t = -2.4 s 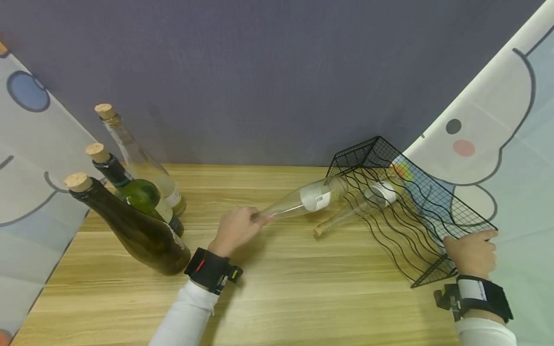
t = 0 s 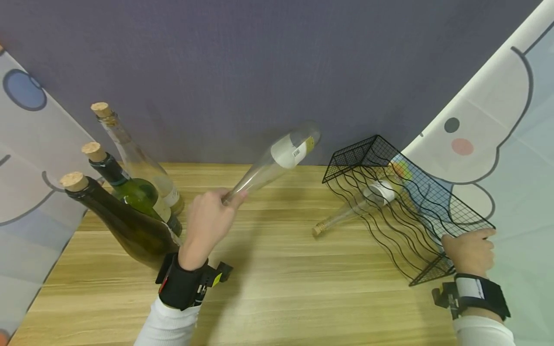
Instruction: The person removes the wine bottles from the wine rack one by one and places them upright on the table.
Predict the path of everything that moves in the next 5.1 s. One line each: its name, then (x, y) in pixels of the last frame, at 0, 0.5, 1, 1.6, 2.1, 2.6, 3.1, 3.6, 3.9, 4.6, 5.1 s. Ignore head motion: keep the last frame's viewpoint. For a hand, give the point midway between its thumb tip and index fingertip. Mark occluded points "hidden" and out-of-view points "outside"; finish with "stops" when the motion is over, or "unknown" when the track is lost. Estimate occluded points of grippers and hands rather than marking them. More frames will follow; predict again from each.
clear glass bottle with white label and cork: (272, 163) (257, 168) (253, 173) (251, 178) (252, 183) (252, 186) (253, 187) (252, 181) (251, 176) (247, 176) (250, 185)
left hand: (241, 197) (229, 199) (224, 207) (227, 207) (230, 205) (228, 214) (229, 208) (226, 192) (222, 177) (206, 173) (199, 174)

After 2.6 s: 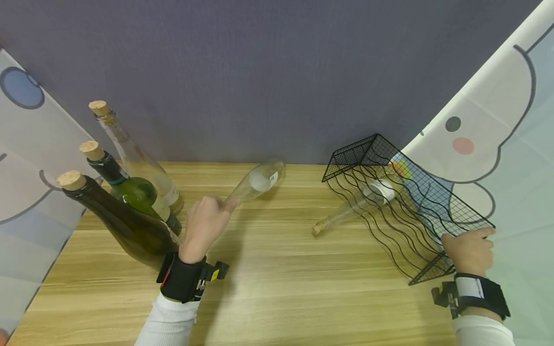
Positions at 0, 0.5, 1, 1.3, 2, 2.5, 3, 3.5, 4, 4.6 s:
clear glass bottle with white label and cork: (252, 185) (253, 186) (251, 180) (250, 175) (246, 175) (249, 184) (252, 185) (255, 185) (252, 181) (251, 181)
left hand: (228, 213) (228, 207) (225, 191) (222, 176) (205, 172) (198, 173) (216, 178) (229, 183) (254, 191) (267, 201)

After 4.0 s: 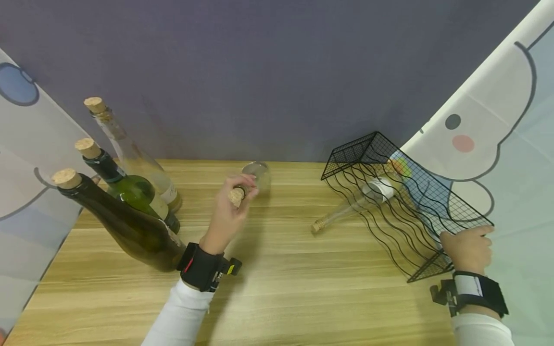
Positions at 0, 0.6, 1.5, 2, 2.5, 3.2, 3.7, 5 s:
clear glass bottle with white label and cork: (251, 180) (250, 179) (252, 179) (256, 185) (244, 181) (250, 190) (252, 196) (254, 197)
left hand: (252, 190) (266, 199) (270, 191) (269, 190) (252, 179) (255, 169) (259, 168) (266, 166)

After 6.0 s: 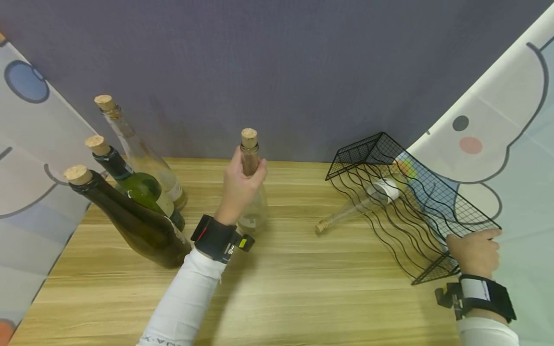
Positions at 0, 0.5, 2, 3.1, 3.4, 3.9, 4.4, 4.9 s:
clear glass bottle with white label and cork: (253, 188) (243, 184) (220, 168) (188, 152) (185, 150) (184, 151) stops
left hand: (260, 157) (249, 152) (213, 137) (173, 116) (167, 115) (167, 115) (167, 104) (247, 115)

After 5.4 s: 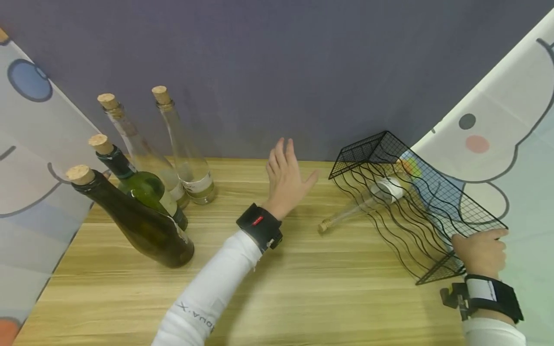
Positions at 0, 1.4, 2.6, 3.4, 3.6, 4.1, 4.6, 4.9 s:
left hand: (305, 154) (343, 220) (342, 222) (341, 225) (339, 228) (334, 227) stops

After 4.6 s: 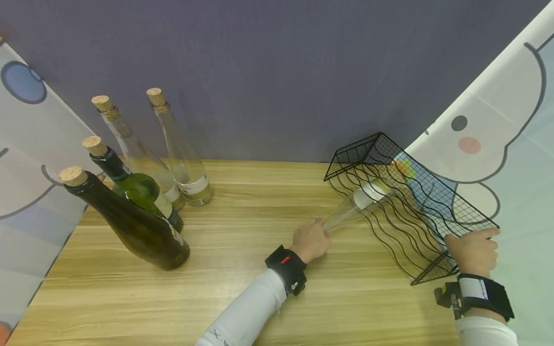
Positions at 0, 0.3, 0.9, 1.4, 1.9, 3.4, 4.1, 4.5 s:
clear glass bottle with white label and cork: (355, 204) (355, 204) (349, 207) (345, 210) (341, 211) (328, 214) (327, 214) (322, 216)
left hand: (327, 229) (330, 231) (325, 239) (318, 240) (312, 239) (293, 241) (288, 241) (281, 241)

